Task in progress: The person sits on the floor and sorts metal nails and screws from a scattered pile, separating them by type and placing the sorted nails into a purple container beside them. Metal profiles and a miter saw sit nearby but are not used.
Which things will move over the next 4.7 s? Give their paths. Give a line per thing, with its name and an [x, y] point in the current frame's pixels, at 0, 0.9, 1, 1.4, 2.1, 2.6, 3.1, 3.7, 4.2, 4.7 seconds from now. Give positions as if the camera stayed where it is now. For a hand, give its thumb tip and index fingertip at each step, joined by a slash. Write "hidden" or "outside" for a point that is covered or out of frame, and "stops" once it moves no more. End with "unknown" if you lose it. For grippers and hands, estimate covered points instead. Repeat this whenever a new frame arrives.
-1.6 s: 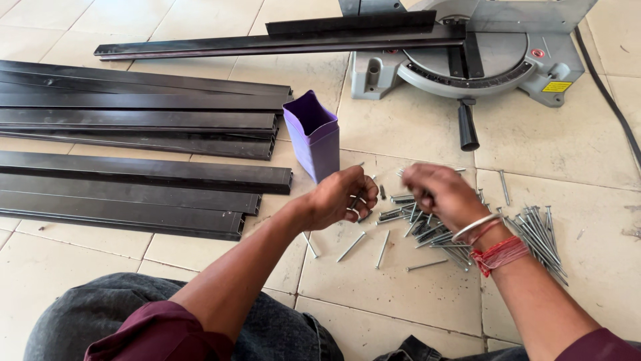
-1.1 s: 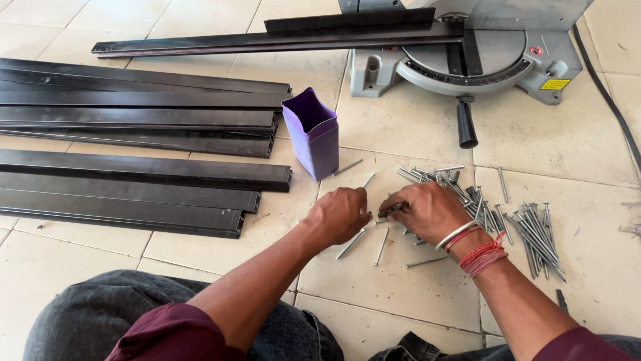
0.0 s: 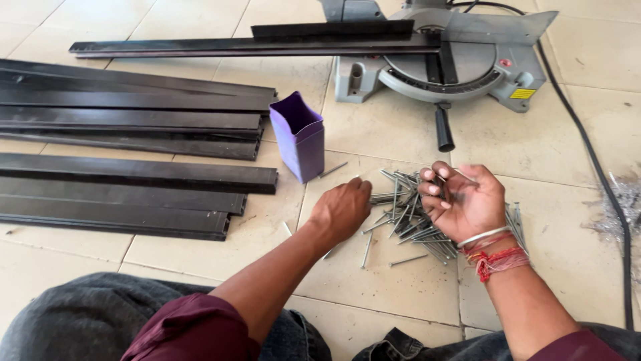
handful of dark grey wall plugs: [442, 188] hidden hidden hidden [466, 215] [456, 218] [447, 220] [424, 231] hidden hidden
small bunch of dark grey wall plugs: hidden [363, 206] [376, 201] [378, 198] [381, 194] hidden hidden hidden [377, 194] hidden
left hand: [368, 208]/[362, 197] [368, 189]/[366, 206] [378, 185]/[381, 199] [387, 191]/[383, 196] [382, 175]/[391, 187] [401, 212]/[396, 210] [390, 219]/[388, 219] [387, 218]/[377, 222] [394, 174]/[393, 191] [377, 251]/[378, 232]
right hand: [462, 167]/[451, 178] [430, 236]/[426, 230] [431, 243]/[432, 234] [431, 247]/[436, 243] [461, 192]/[445, 206] [421, 225]/[423, 210] [433, 199]/[423, 217] [416, 236]/[423, 238] [407, 222]/[405, 236] [413, 245]/[405, 236]

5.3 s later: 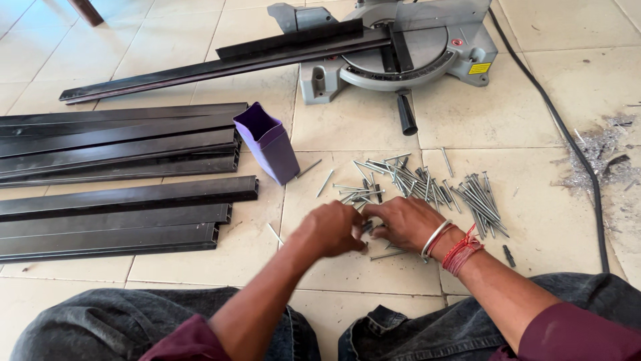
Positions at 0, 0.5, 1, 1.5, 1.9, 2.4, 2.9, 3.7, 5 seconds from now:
handful of dark grey wall plugs: hidden hidden [414, 198] [410, 197] [407, 196] [403, 195] [375, 161] [325, 103] hidden
left hand: [365, 253]/[356, 240] [365, 254]/[359, 247] [371, 220]/[358, 209] [363, 217]/[355, 218] [355, 202]/[355, 205] [345, 161]/[356, 163] [393, 166]/[410, 172] [290, 140]/[249, 95] [284, 131]/[265, 102]
right hand: [372, 235]/[367, 220] [375, 233]/[378, 216] [406, 177]/[404, 192] [371, 232]/[372, 222] [368, 231]/[373, 222] [404, 176]/[398, 184] [400, 179]/[392, 176] [337, 68]/[316, 63] [265, 101]/[258, 100]

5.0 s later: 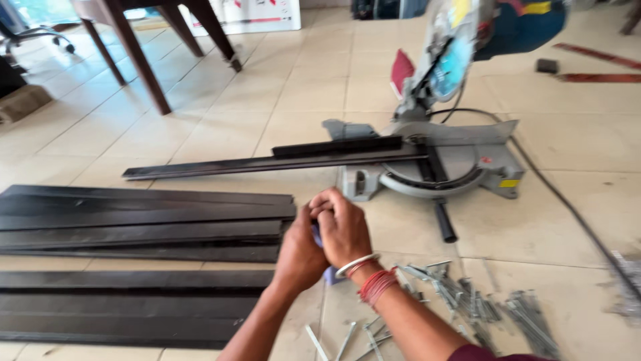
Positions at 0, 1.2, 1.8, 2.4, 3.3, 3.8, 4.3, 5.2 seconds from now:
left hand: [335, 234]/[319, 205] [390, 304]/[407, 291] [392, 291]/[393, 292] [397, 304]/[395, 299] [400, 310]/[400, 312] [399, 320]/[398, 319] [403, 279]/[399, 292] [409, 287]/[402, 289]
right hand: [324, 209]/[316, 206] [434, 306]/[420, 295] [467, 280]/[461, 282] [477, 262]/[468, 273] [468, 274]/[468, 276] [467, 261]/[470, 271] [452, 278]/[460, 281] [464, 289]/[468, 288]

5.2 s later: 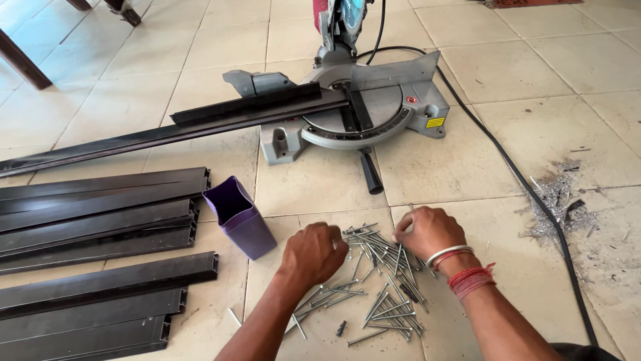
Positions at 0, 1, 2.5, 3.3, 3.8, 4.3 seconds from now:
handful of dark grey wall plugs: hidden hidden hidden [421, 254] [387, 274] [393, 268]
left hand: [340, 243]/[334, 246] [323, 237]/[308, 238] [399, 290]/[399, 293] [383, 286]/[371, 275] [362, 241]/[376, 237] [419, 258]/[431, 256]
right hand: [395, 236]/[400, 234] [432, 212]/[433, 218] [418, 253]/[422, 252] [421, 239]/[413, 248] [403, 252]/[390, 256] [393, 246]/[380, 243]

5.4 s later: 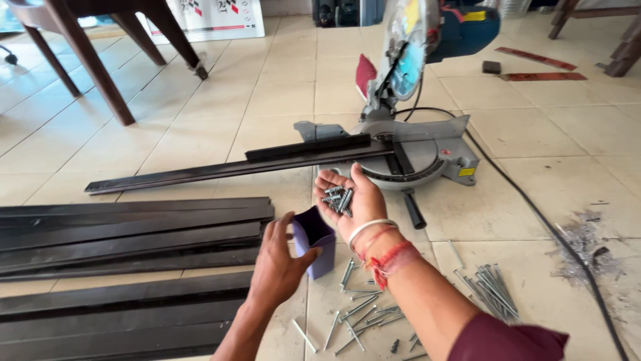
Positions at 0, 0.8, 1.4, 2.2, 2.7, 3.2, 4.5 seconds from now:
long dark wall plug: [534, 353] [534, 353] [534, 353] [485, 296] [452, 258] hidden hidden
short dark wall plug: [395, 346] [395, 346] [357, 301] [305, 240] hidden hidden hidden
left hand: [318, 251]/[290, 211] [324, 252]/[291, 203] [381, 356]/[393, 351] [309, 231]/[310, 226] [327, 238]/[305, 203] [323, 251]/[303, 204] [337, 228]/[336, 222]
right hand: [356, 163]/[325, 174] [445, 267]/[445, 269] [504, 284]/[501, 286] outside/[537, 349] [434, 266]/[437, 257] [402, 247]/[404, 239] [406, 290]/[408, 282]

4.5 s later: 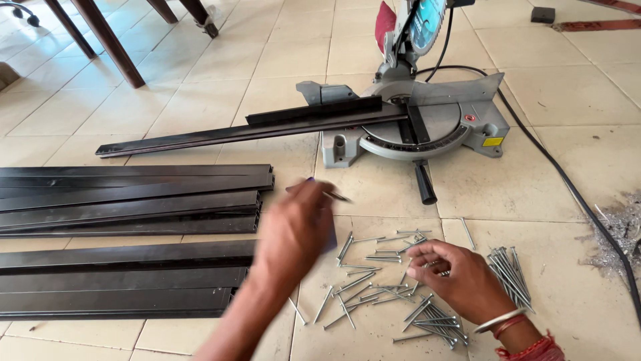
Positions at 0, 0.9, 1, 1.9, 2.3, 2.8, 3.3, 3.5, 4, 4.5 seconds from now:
bunch of long silver screws: [437, 323] [437, 323] [437, 323] [425, 318] [423, 315] [427, 331] [422, 320] [417, 299] [403, 312] [373, 311]
long silver screw: outside outside outside [376, 340] [384, 329] [394, 307] hidden hidden hidden hidden
left hand: [330, 201]/[330, 194] [350, 325]/[347, 304] [357, 358]/[356, 332] [351, 358]/[352, 351] [374, 330]/[368, 327] [398, 331]/[388, 300] [380, 316]/[381, 311] [385, 326]/[386, 315] [391, 286]/[370, 277] [367, 276]/[385, 276]
right hand: [407, 269]/[411, 260] [449, 344]/[442, 297] [438, 345]/[441, 301] [450, 322]/[449, 309] [439, 321]/[448, 309] [421, 312]/[419, 327] [424, 320]/[416, 325] [415, 308]/[411, 309] [401, 301]/[390, 301] [374, 340]/[378, 279]

